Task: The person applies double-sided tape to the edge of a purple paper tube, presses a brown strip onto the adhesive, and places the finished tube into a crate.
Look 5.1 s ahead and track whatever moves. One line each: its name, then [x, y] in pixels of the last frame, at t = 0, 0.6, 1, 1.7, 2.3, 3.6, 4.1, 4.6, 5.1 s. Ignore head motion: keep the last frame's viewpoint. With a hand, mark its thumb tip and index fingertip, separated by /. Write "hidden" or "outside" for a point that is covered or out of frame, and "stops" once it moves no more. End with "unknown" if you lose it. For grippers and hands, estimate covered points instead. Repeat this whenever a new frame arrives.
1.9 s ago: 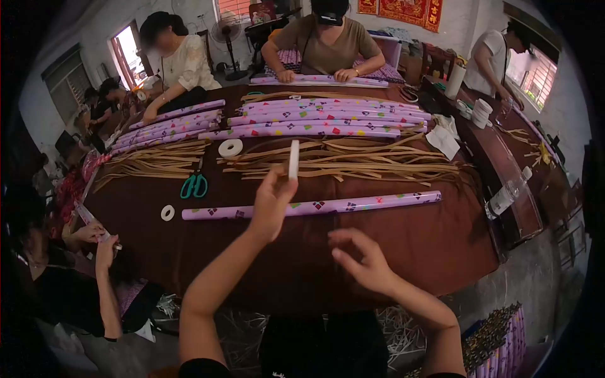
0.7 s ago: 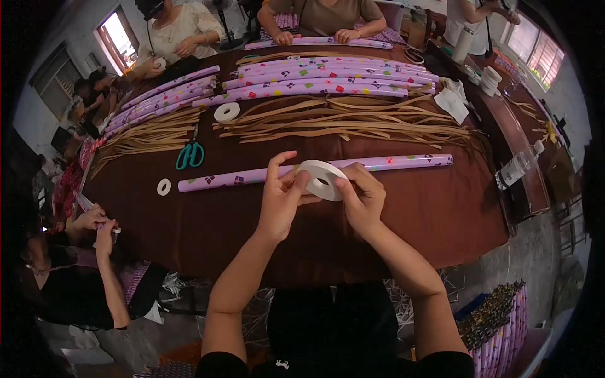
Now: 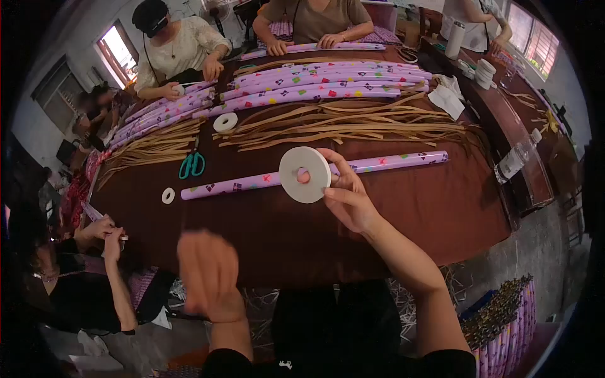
large white double-sided tape roll: [304, 175] [316, 175] [316, 176] [317, 179] [314, 181] [304, 189] [298, 188] [310, 182] [313, 182]
left hand: [184, 300]/[203, 304] outside outside outside [320, 202]/[319, 157] [325, 203]/[321, 165] [320, 199]/[311, 159] stops
right hand: [326, 191]/[319, 148] [342, 172]/[318, 150] [338, 169]/[317, 152] [331, 167]/[318, 157] [333, 169]/[320, 162] [333, 175]/[324, 166] [328, 169]/[318, 163] [322, 182]/[318, 167] [321, 184]/[317, 163]

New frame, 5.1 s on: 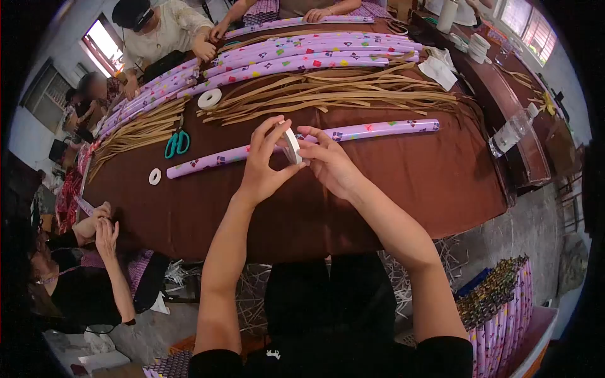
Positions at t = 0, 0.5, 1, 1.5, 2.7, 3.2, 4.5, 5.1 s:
large white double-sided tape roll: [290, 146] [280, 142] [355, 140] [478, 148] [477, 155] stops
purple patterned paper tube: [306, 140] [306, 140] [306, 140] [315, 135] [350, 173] [377, 192] [381, 196] [444, 177]
left hand: [300, 165]/[291, 123] [285, 153]/[268, 117] [293, 155]/[284, 123] [291, 150]/[290, 136] [367, 212]/[379, 198] [384, 240]/[381, 226] [396, 235]/[409, 222] [391, 230]/[404, 225]
right hand: [302, 150]/[299, 129] [292, 174]/[291, 123] [346, 167]/[362, 132] [470, 156]/[478, 149] [466, 263]/[477, 249] [429, 298]/[433, 290] [403, 310]/[412, 302] [412, 303]/[420, 299]

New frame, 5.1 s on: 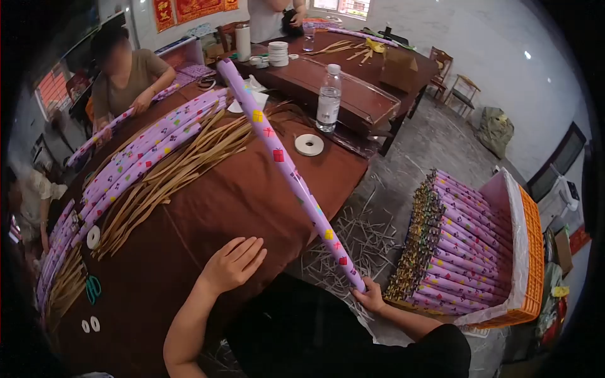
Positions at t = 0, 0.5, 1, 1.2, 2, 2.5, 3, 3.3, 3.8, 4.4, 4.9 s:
purple patterned paper tube: [296, 182] [417, 195] [445, 203] [448, 202] [448, 222] [476, 239] [475, 237] [465, 222] hidden hidden hidden
left hand: [254, 261]/[262, 250] [258, 258]/[263, 251] [256, 258]/[261, 251] [256, 258]/[260, 251] [251, 258]/[255, 251] [249, 257]/[252, 251] [252, 255]/[254, 249] [257, 268]/[261, 260] [262, 331]/[259, 322] [250, 374]/[248, 375] outside
right hand: [349, 291]/[354, 283] [381, 262]/[378, 264] [404, 255]/[400, 248] [406, 250]/[400, 246] [412, 241]/[406, 241] [471, 226]/[464, 231] [463, 219]/[466, 230] [457, 203]/[460, 210] [192, 298]/[205, 298] [215, 370]/[212, 367] [216, 371]/[212, 367]

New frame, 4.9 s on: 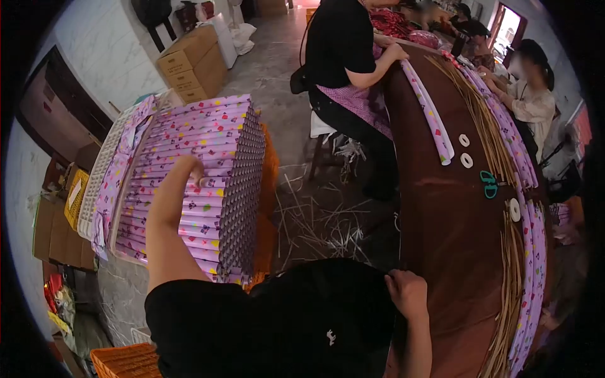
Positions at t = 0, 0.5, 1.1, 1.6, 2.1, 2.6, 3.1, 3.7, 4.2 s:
large white double-sided tape roll: outside outside outside outside outside outside outside outside [480, 306]
purple patterned paper tube with loose edge: [184, 180] [252, 138] [493, 173] [441, 367] [429, 365] [435, 358] [433, 365] [441, 336] [442, 330]
left hand: [194, 190]/[193, 181] [269, 141]/[274, 129] [392, 294]/[403, 298] [406, 358]/[411, 373] [432, 313]/[449, 317] [444, 304]/[457, 310] [435, 314]/[449, 315] stops
right hand: [388, 277]/[393, 278] [394, 277]/[395, 274] [473, 256]/[475, 239] [443, 360]/[445, 366] [431, 331]/[438, 343] outside outside outside [494, 313]/[484, 298]

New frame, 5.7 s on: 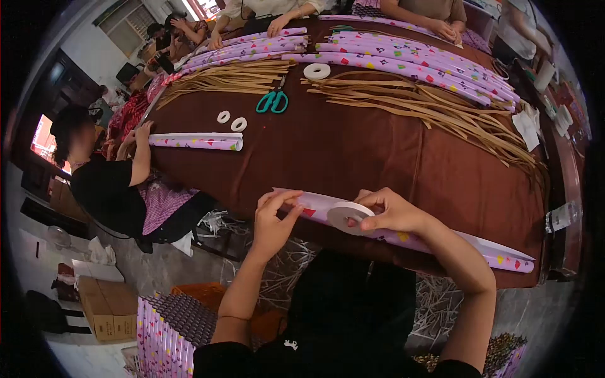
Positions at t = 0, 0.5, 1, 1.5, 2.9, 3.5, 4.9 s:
large white double-sided tape roll: [351, 217] [356, 206] [373, 210] [374, 210] hidden hidden hidden
left hand: [301, 207]/[300, 193] [291, 200]/[286, 187] [284, 192]/[280, 178] [282, 187]/[279, 172] [283, 182]/[276, 169] [334, 220]/[337, 209] [346, 220]/[344, 203]
right hand: [359, 231]/[348, 219] [358, 210]/[355, 210] [367, 211]/[360, 205] [366, 222]/[359, 212] [358, 218]/[364, 211] [360, 219]/[360, 210] [464, 239]/[486, 228]

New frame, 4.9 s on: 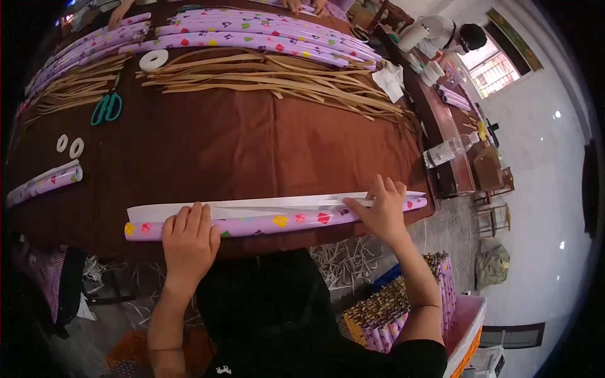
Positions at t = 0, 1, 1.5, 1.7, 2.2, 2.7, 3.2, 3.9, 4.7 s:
purple patterned paper tube with loose edge: [284, 221] [284, 220] [285, 221] [293, 222] [304, 221] [307, 223] [305, 223] [302, 220] [309, 218]
left hand: [214, 226]/[204, 207] [222, 228]/[208, 207] [342, 220]/[330, 203] [343, 222]/[334, 201] [338, 217]/[331, 201] [337, 219]/[331, 200] [337, 219]/[332, 200] [315, 219]/[304, 206] [374, 214]/[369, 201]
right hand: [348, 202]/[369, 185] [336, 195]/[357, 172] [338, 196]/[360, 173] [339, 197]/[359, 180] [413, 196]/[415, 192] [398, 194]/[416, 183] [394, 192]/[413, 181] [377, 193]/[397, 180] [400, 199]/[414, 189]

